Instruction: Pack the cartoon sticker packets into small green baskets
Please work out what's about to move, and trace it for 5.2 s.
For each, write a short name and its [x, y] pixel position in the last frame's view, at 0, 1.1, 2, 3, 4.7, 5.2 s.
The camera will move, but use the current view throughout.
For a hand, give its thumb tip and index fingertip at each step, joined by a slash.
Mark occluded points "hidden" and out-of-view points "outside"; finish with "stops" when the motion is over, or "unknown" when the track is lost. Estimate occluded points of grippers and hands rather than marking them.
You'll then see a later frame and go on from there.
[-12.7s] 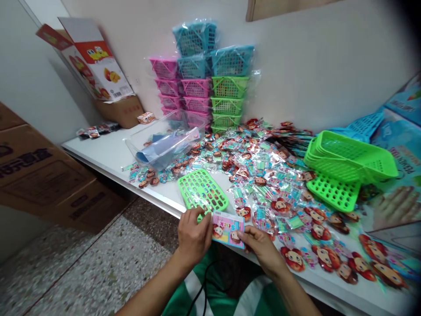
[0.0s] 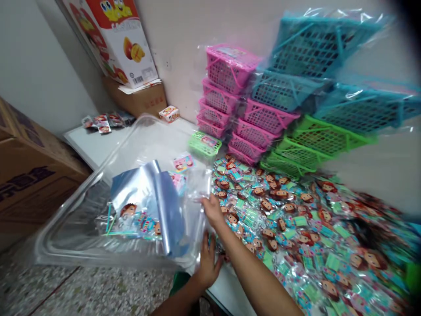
clear plastic tray holding bags: [135, 200] outside stops
heap of cartoon sticker packets: [296, 224] [305, 240] [299, 220] [292, 229] stops
left hand: [220, 253]/[215, 237] [247, 278]/[237, 248] [264, 254]/[259, 230] outside outside outside
right hand: [203, 198]/[201, 196] [271, 295]/[268, 273] [277, 241]/[272, 226] outside/[306, 312] unknown

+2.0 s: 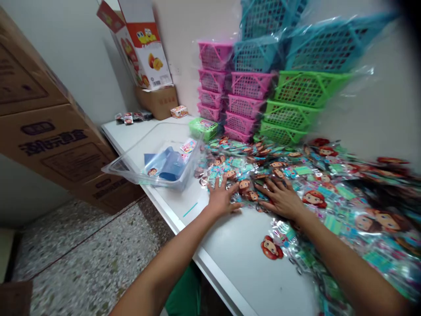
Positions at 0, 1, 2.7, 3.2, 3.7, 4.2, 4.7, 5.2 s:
heap of cartoon sticker packets: [289, 180] [287, 198] stops
left hand: [243, 206]/[240, 183] [280, 263]/[272, 253] outside outside outside outside unknown
right hand: [262, 201]/[257, 185] [291, 254]/[275, 247] unknown

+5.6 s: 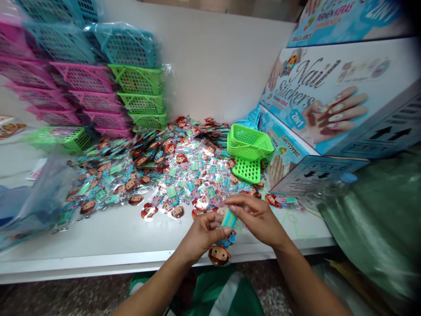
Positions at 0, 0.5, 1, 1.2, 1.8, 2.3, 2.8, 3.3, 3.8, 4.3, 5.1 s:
brown-haired cartoon packet with sticks: [226, 232] [221, 234] [217, 235] [219, 236] [217, 232] [218, 237] [219, 240] [219, 244] [218, 245] [219, 242] [218, 250]
left hand: [232, 230]/[229, 226] [227, 226]/[225, 230] [222, 225]/[224, 227] [223, 227]/[225, 227] [222, 229]/[223, 230] [218, 226]/[221, 234] [221, 228]/[221, 237] [219, 228]/[216, 235] [219, 229]/[217, 235] [220, 231]/[216, 232] [215, 230]/[212, 236]
right hand: [232, 206]/[226, 199] [229, 219]/[234, 226] [226, 218]/[229, 222] [226, 218]/[231, 224] [224, 221]/[227, 225] [225, 221]/[228, 224] [223, 221]/[230, 228] [223, 223]/[230, 230] [220, 223]/[229, 230] [222, 225]/[232, 231] [220, 224]/[227, 231]

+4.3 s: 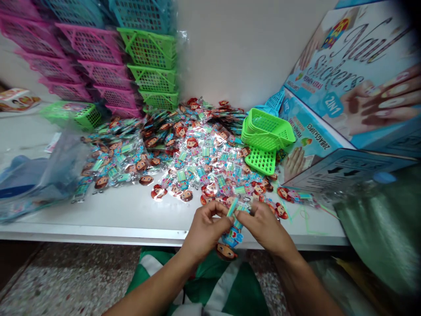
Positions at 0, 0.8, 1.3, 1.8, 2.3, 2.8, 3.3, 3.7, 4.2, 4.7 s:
brown-haired cartoon packet with sticks: [232, 229] [232, 236] [235, 240] [246, 222] [282, 233] [341, 244] [362, 285] [359, 271] [352, 265] [342, 239]
red-haired cartoon packet with sticks: [293, 196] [293, 196] [293, 196] [293, 196] [293, 196] [293, 196] [293, 196] [293, 196] [285, 189] hidden
left hand: [235, 218]/[230, 219] [229, 217]/[226, 223] [232, 220]/[230, 226] [243, 219]/[242, 211] [286, 246]/[278, 228] [265, 223]/[264, 220] [336, 232]/[343, 223] [328, 224]/[334, 219] [339, 223]/[347, 218] [306, 210]/[312, 207]
right hand: [236, 212]/[247, 220] [234, 212]/[241, 219] [235, 213]/[242, 219] [260, 215]/[246, 224] [314, 242]/[300, 239] [363, 239]/[359, 244] [390, 280]/[372, 276] [383, 267]/[367, 264] [378, 263]/[359, 256] [358, 230]/[344, 227]

